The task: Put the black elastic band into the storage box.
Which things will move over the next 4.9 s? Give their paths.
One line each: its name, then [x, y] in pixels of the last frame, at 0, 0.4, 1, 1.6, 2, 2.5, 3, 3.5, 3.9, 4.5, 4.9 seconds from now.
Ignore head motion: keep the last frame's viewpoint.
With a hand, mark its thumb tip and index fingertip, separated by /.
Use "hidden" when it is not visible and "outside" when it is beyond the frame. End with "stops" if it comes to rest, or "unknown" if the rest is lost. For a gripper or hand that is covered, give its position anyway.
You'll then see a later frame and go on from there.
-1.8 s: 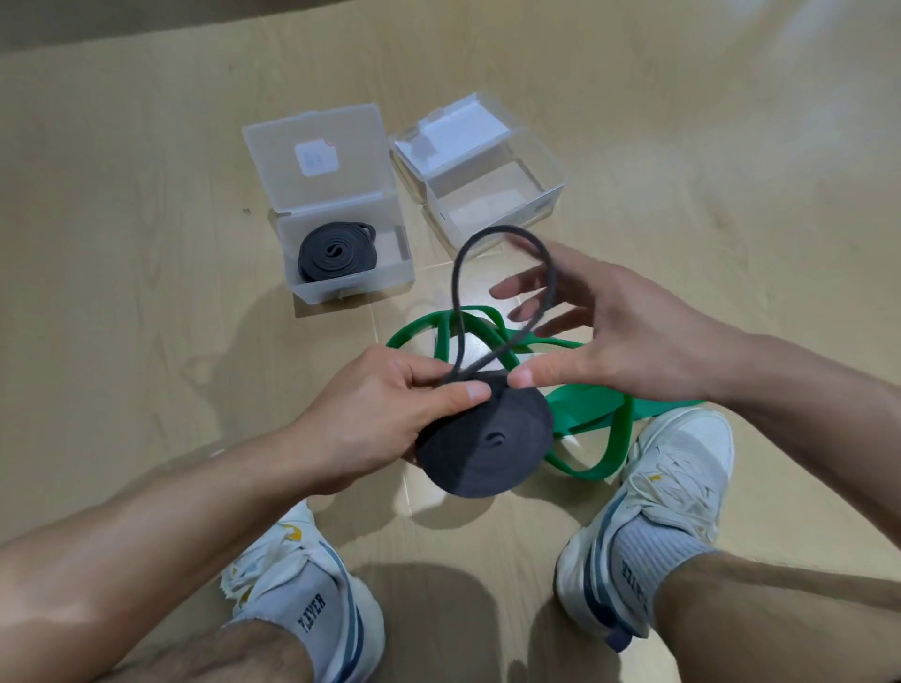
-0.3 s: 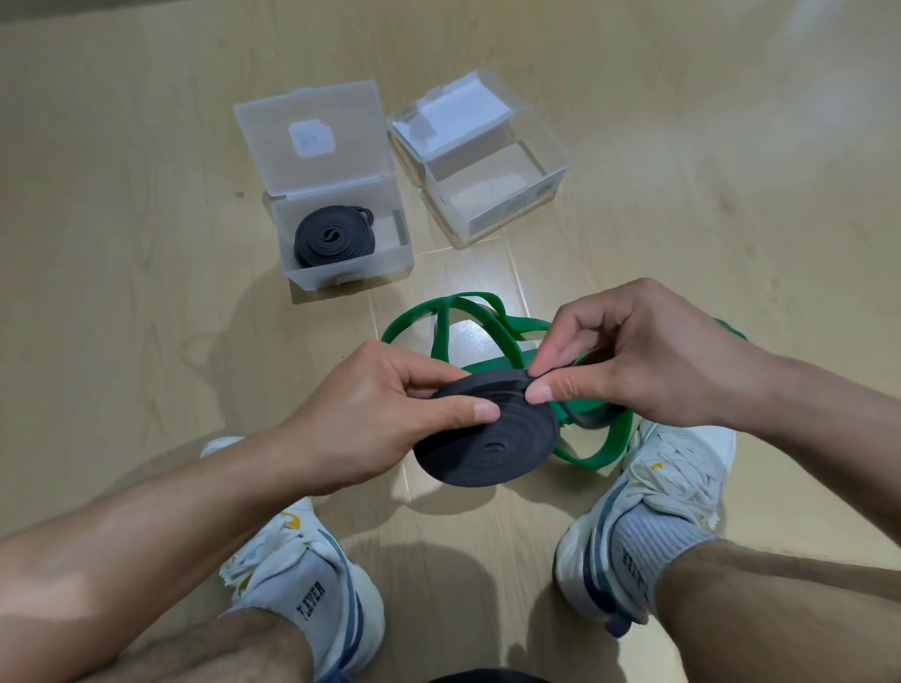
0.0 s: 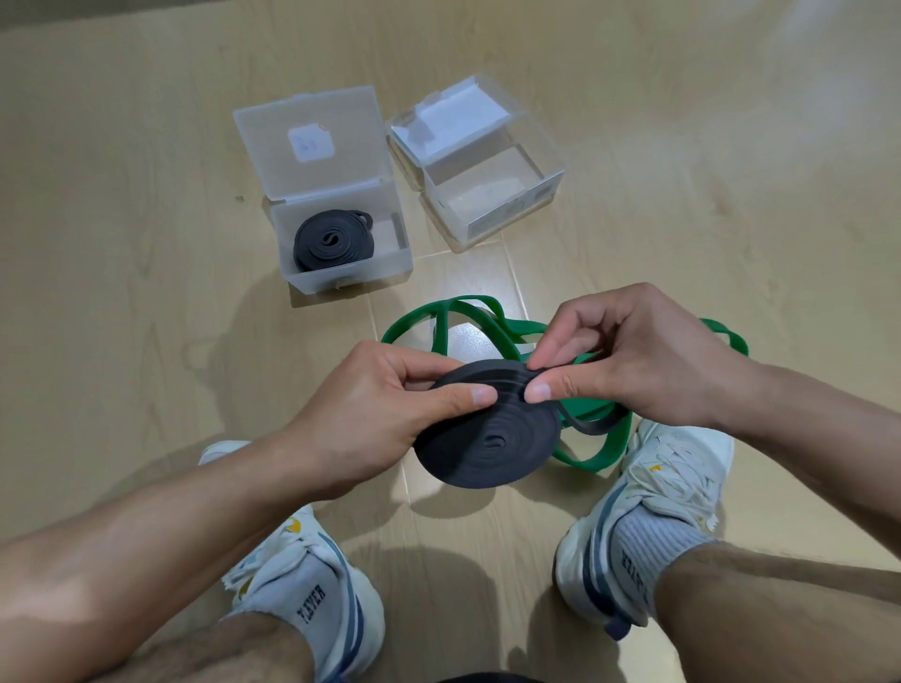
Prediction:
large coiled black elastic band: [490, 427] [491, 419] [502, 408] [481, 376] [435, 307] [322, 255] [331, 231] [338, 237] [336, 236] [344, 234] [347, 230]
left hand: [486, 394]/[496, 383] [491, 382]/[490, 385] [470, 359]/[478, 376] [440, 338]/[460, 350] [400, 283]/[419, 287] [286, 232]/[317, 241] [287, 235]/[235, 189] [345, 255]/[276, 195] [348, 259]/[276, 201] [359, 272]/[329, 195] [363, 269]/[338, 205]
right hand: [535, 396]/[533, 369] [532, 374]/[525, 349] [525, 343]/[505, 326] [502, 350]/[495, 297] [450, 322]/[428, 243] [331, 257]/[316, 212] [322, 231]/[354, 210] [325, 241]/[364, 213] [330, 239]/[360, 204] [331, 240]/[358, 212] [346, 260]/[361, 215]

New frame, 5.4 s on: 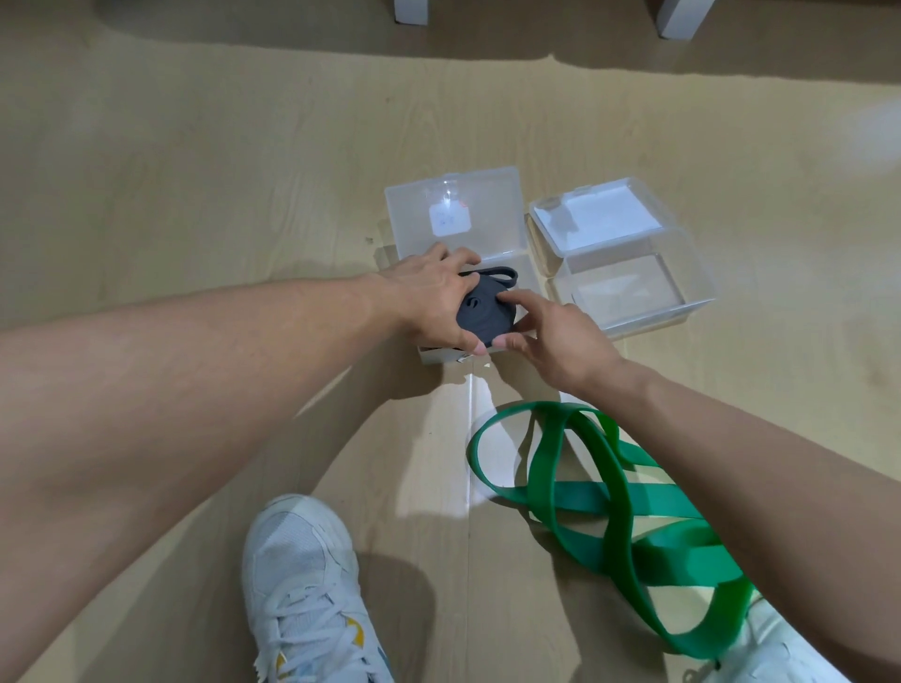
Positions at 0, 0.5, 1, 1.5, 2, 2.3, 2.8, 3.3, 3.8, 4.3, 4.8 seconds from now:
left hand: [487, 346]/[470, 287] [486, 337]/[474, 265] [484, 345]/[478, 270] [459, 339]/[482, 263] [476, 358]/[472, 264] [473, 353]/[470, 272] [470, 346]/[464, 296] [473, 366]/[465, 271] [466, 346]/[459, 273] [447, 380]/[450, 293] [437, 386]/[461, 304]
right hand: [495, 334]/[501, 292] [499, 319]/[494, 282] [492, 345]/[499, 310] [498, 327]/[496, 313] [483, 333]/[489, 280] [483, 335]/[486, 274] [485, 340]/[478, 288] [473, 329]/[483, 271] [468, 320]/[479, 279] [484, 349]/[481, 310] [486, 367]/[478, 310]

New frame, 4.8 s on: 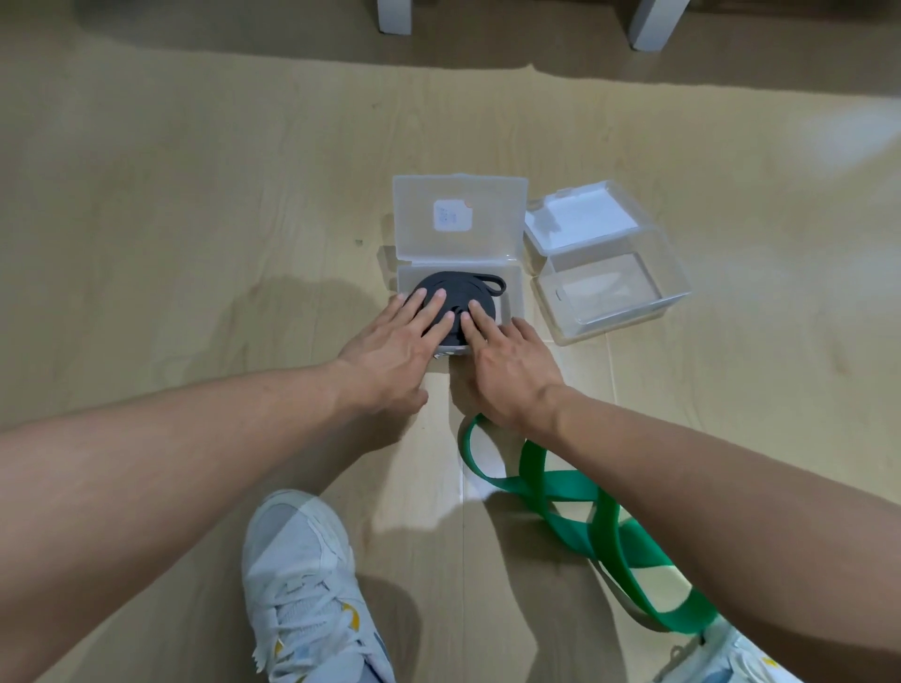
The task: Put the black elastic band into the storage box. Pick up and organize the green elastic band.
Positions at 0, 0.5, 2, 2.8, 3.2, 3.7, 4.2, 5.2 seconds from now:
green elastic band: [602, 518] [602, 518] [662, 504] [838, 506] [681, 401] [791, 406] [844, 371] [708, 458]
left hand: [429, 381]/[451, 302] [429, 357]/[445, 289] [549, 419]/[527, 379] [706, 407]/[683, 413] [689, 212]/[682, 236] [771, 242]/[803, 263] [641, 298]/[663, 296] [498, 494]/[474, 496]
right hand: [476, 362]/[467, 307] [480, 350]/[470, 291] [653, 482]/[660, 470] [688, 315]/[675, 263] [612, 556]/[576, 472] [552, 441]/[573, 358] [826, 371]/[822, 371] [809, 392]/[829, 333]

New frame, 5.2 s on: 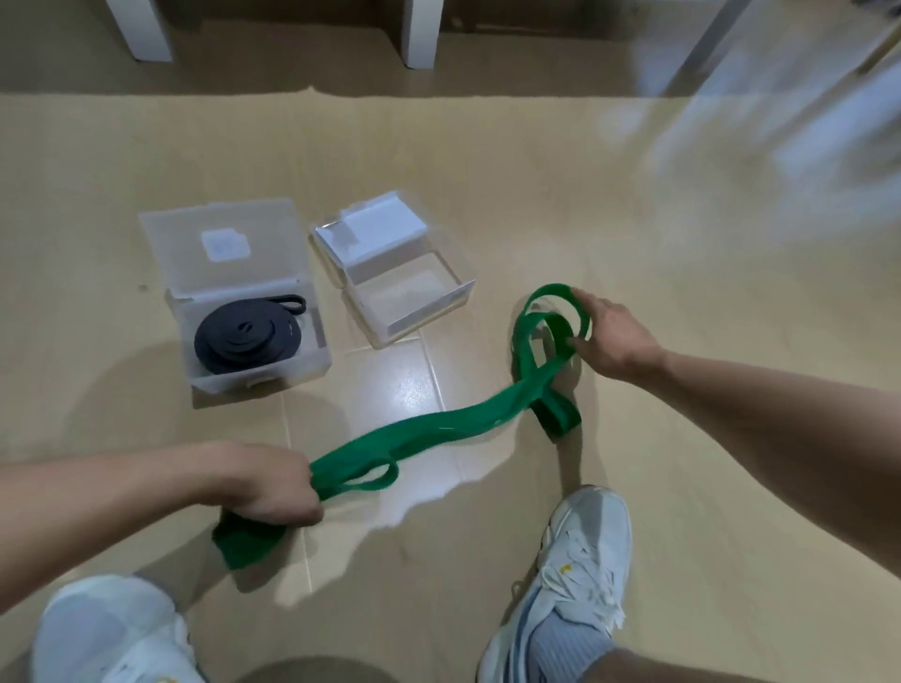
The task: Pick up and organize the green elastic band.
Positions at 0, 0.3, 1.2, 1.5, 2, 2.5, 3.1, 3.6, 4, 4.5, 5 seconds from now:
green elastic band: [458, 423] [446, 439] [463, 386] [462, 391] [424, 404] [416, 414] [388, 436] [363, 443] [370, 444] [355, 452] [366, 446]
left hand: [309, 510]/[286, 520] [335, 435]/[322, 436] [312, 473]/[314, 477] [334, 440]/[326, 442] [373, 435]/[350, 435] [358, 426]/[331, 346] [351, 427]/[329, 356] [361, 391]/[336, 364] [352, 404]/[345, 394] [369, 447]/[343, 410] [385, 387]/[392, 412]
right hand: [573, 342]/[578, 292] [552, 317]/[550, 344] [714, 268]/[712, 257] [567, 303]/[557, 287] [379, 342]/[347, 310] [356, 310]/[360, 332] [352, 365]/[332, 373] [349, 397]/[336, 385] [340, 426]/[362, 403] [326, 484]/[320, 409] [354, 426]/[387, 404]

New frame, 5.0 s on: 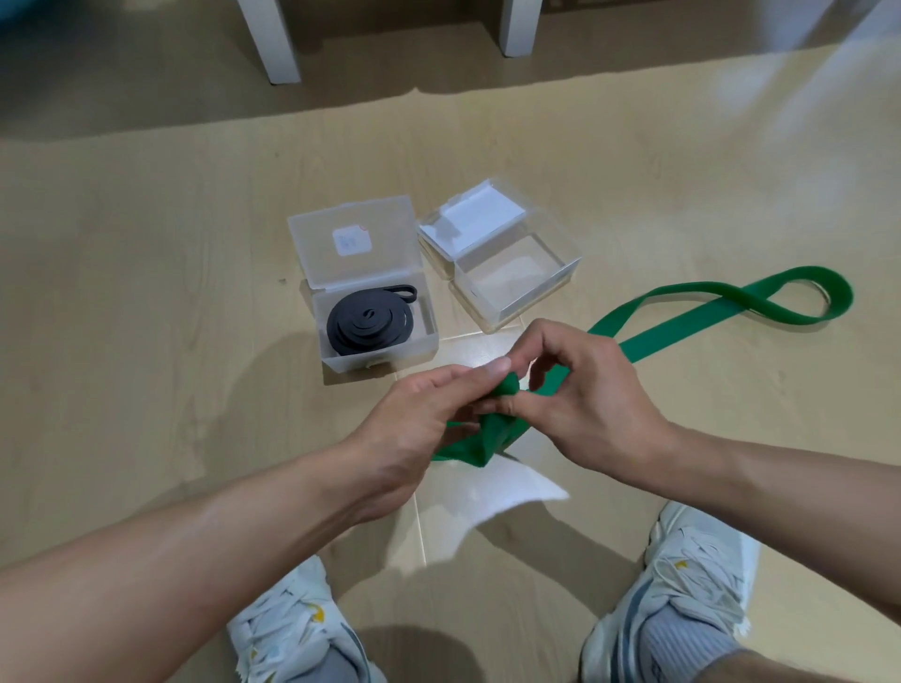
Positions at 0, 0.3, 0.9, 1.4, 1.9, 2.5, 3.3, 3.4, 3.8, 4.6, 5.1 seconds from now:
green elastic band: [496, 420] [492, 431] [504, 427] [514, 426] [532, 408] [535, 461] [515, 482] [513, 487] [508, 485] [512, 444] [497, 425]
left hand: [519, 364]/[513, 391] [501, 384]/[504, 394] [511, 387]/[514, 373] [526, 394]/[499, 340] [529, 383]/[506, 334] [521, 454]/[507, 394] [486, 535]/[487, 500] [490, 537]/[473, 510] [489, 521]/[495, 476] [515, 477]/[503, 419] [498, 476]/[481, 408]
right hand: [482, 401]/[517, 381] [473, 411]/[493, 372] [502, 424]/[473, 355] [519, 358]/[451, 380] [515, 361]/[445, 354] [501, 456]/[543, 427] [496, 529]/[496, 461] [499, 535]/[505, 478] [504, 518]/[517, 473] [509, 477]/[520, 434] [509, 469]/[529, 428]

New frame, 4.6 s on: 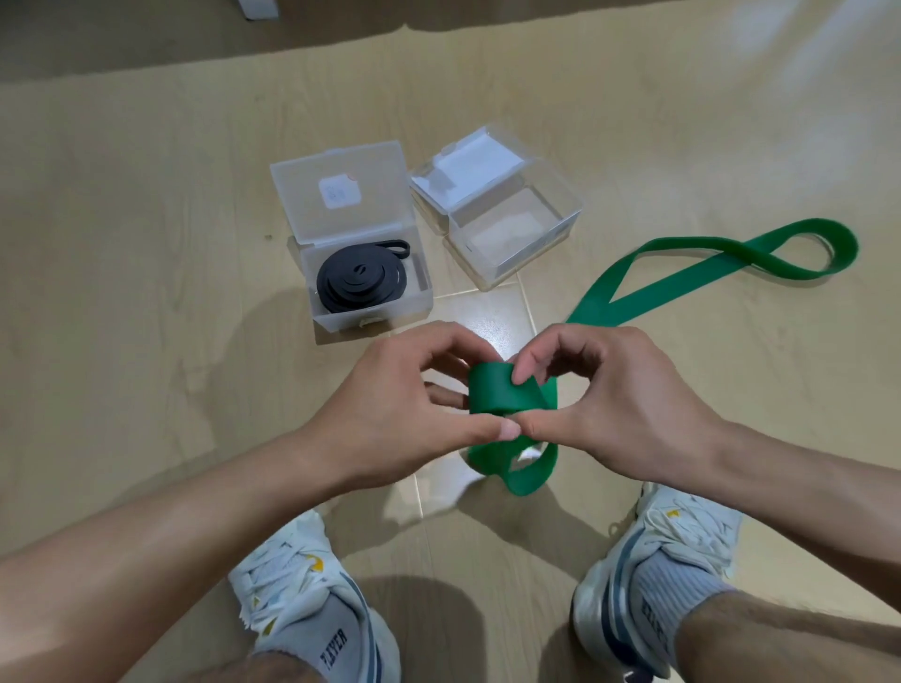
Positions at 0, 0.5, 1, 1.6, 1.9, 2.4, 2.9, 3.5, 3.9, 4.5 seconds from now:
green elastic band: [510, 394] [494, 375] [492, 342] [495, 383] [486, 367] [487, 348] [496, 347] [476, 343] [480, 349] [471, 341]
left hand: [512, 427]/[500, 369] [495, 426]/[478, 358] [473, 377]/[476, 327] [501, 422]/[490, 368] [482, 408]/[466, 356] [480, 406]/[461, 354] [528, 401]/[504, 312] [475, 372]/[459, 330] [474, 361]/[462, 327] [479, 359]/[461, 324]
right hand: [506, 428]/[517, 384] [506, 418]/[527, 377] [503, 373]/[520, 350] [504, 411]/[496, 382] [498, 404]/[507, 371] [498, 385]/[517, 331] [496, 372]/[500, 332] [490, 379]/[511, 351] [505, 373]/[499, 342] [485, 399]/[510, 347]

